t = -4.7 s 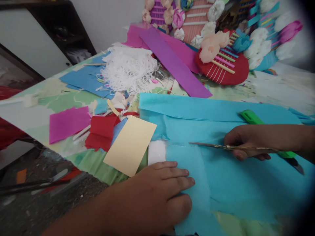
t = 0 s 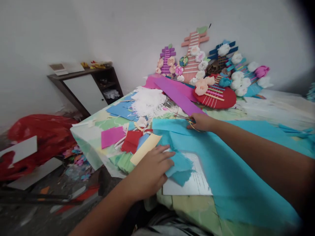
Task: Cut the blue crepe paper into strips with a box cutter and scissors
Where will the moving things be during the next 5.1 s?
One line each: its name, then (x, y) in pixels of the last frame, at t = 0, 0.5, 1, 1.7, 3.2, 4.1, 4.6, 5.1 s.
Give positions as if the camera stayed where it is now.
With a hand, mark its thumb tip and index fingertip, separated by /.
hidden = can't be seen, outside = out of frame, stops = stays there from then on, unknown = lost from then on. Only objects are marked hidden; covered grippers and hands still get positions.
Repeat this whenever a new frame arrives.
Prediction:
gold-handled scissors: (190, 121) (190, 116) (204, 127) (205, 137) (210, 160) (216, 164) (220, 168) (236, 147)
small blue crepe paper piece: (180, 168) (173, 184) (167, 180) (168, 192) hidden (176, 128) (168, 126) (179, 143)
pale yellow card: (145, 148) (162, 147) (160, 148) (156, 172) stops
left hand: (165, 171)/(175, 168) (158, 173)/(168, 169) (153, 169)/(161, 164) (155, 182)/(162, 176) unknown
right hand: (187, 129)/(190, 124) (190, 122)/(190, 119) (198, 133)/(205, 124) (199, 144)/(203, 134) (208, 169)/(209, 155) (214, 177)/(214, 161) (220, 184)/(217, 167) (225, 150)/(239, 157)

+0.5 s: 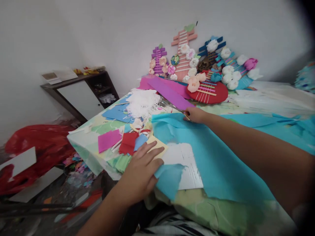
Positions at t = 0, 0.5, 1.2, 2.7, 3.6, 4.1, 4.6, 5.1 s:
gold-handled scissors: (185, 113) (198, 123) (199, 132) (205, 153) (211, 157) (215, 161) (228, 139) (217, 140)
small blue crepe paper piece: (169, 180) (165, 176) (166, 188) hidden (169, 126) (158, 124) (173, 140) (178, 124)
pale yellow card: (156, 146) (155, 146) (148, 169) stops
left hand: (154, 171)/(163, 166) (151, 168)/(158, 162) (153, 180)/(159, 174) unknown
right hand: (184, 119)/(185, 116) (192, 128)/(198, 120) (194, 140)/(198, 130) (203, 162)/(204, 149) (209, 169)/(209, 155) (215, 176)/(212, 160) (218, 143)/(232, 148) (217, 142)/(226, 145)

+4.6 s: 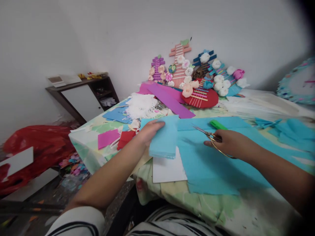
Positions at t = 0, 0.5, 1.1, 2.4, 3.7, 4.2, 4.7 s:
gold-handled scissors: (213, 137) (205, 139) (214, 150) (207, 141) (263, 171) (273, 185) (262, 181)
small blue crepe paper piece: (165, 137) (169, 124) (184, 131) (185, 143) (209, 146) (210, 156) (209, 158)
left hand: (167, 122)/(168, 123) (165, 111)/(169, 112) (162, 107)/(153, 101) (192, 126)/(188, 126) (203, 130)/(203, 121) (209, 134)/(208, 125) (204, 135)/(206, 129)
right hand: (204, 141)/(216, 145) (205, 141)/(213, 143) (194, 132)/(195, 132) (209, 150)/(212, 147) (256, 182)/(258, 190) (264, 195)/(252, 193) unknown

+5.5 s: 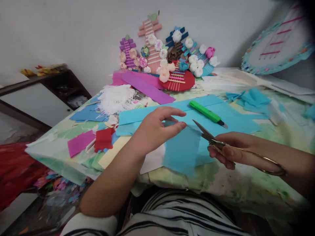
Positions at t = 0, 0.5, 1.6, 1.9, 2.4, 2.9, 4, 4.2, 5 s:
gold-handled scissors: (219, 145) (230, 138) (245, 145) (249, 131) (214, 104) (212, 108) (230, 124) (227, 122) (219, 120)
small blue crepe paper piece: (182, 149) (183, 167) (189, 160) (193, 137) (180, 123) (178, 139) (186, 118) (185, 118) (188, 132)
left hand: (185, 124)/(186, 116) (189, 145)/(187, 134) (189, 138)/(184, 142) (181, 117)/(183, 120) (184, 132)/(192, 128) (186, 113)/(178, 110) (175, 90)/(168, 95) (175, 94)/(166, 99) (199, 114)/(188, 114)
right hand: (220, 149)/(213, 159) (230, 139)/(225, 153) (245, 153)/(236, 157) (223, 136)/(223, 138) (181, 121)/(192, 115) (187, 129)/(192, 118) (214, 132)/(232, 133) (211, 130)/(228, 131) (216, 124)/(227, 121)

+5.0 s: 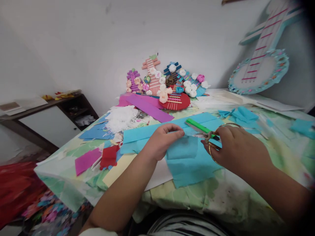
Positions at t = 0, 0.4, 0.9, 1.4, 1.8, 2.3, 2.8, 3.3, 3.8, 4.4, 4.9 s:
gold-handled scissors: (209, 136) (214, 138) (219, 143) (232, 154) (246, 155) (257, 159) (264, 165) (291, 167) (246, 144) (244, 150) (226, 143)
small blue crepe paper piece: (183, 147) (191, 148) (190, 154) (201, 172) (221, 175) (225, 177) (222, 180) (222, 169) (213, 167) (195, 152) (199, 149)
left hand: (188, 132)/(182, 132) (190, 140)/(184, 139) (195, 145)/(191, 146) (229, 163)/(216, 162) (241, 171)/(226, 168) (241, 174)/(228, 171) (240, 177)/(227, 175) (224, 164)/(217, 165) (219, 165)/(210, 149) (195, 138)/(193, 134) (194, 138)/(194, 133)
right hand: (207, 140)/(216, 137) (214, 142)/(220, 138) (220, 146)/(225, 142) (236, 156)/(239, 150) (250, 157)/(255, 153) (262, 161)/(268, 158) (271, 166)/(280, 164) (261, 172)/(271, 174) (222, 153)/(231, 152) (226, 153)/(244, 157) (216, 150)/(234, 151)

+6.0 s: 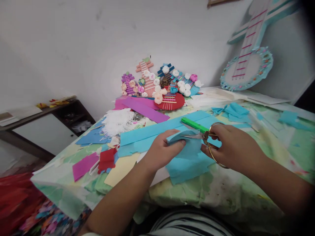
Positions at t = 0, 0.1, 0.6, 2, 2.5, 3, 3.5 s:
gold-handled scissors: (207, 136) (206, 137) (207, 141) (212, 144) (219, 146) (227, 146) (225, 146)
small blue crepe paper piece: (186, 149) (186, 149) (185, 147) (193, 157) (202, 160) (207, 158) (206, 162)
left hand: (187, 143)/(186, 138) (186, 143)/(185, 137) (177, 124)/(190, 136) (195, 138)/(194, 145) (198, 136)/(192, 149) (213, 151)/(204, 154) (212, 155)/(209, 158)
right hand: (203, 144)/(210, 139) (203, 143)/(210, 139) (206, 139)/(214, 138) (211, 142)/(218, 141) (219, 145)/(226, 144) (228, 145)/(235, 145) (223, 144)/(233, 144)

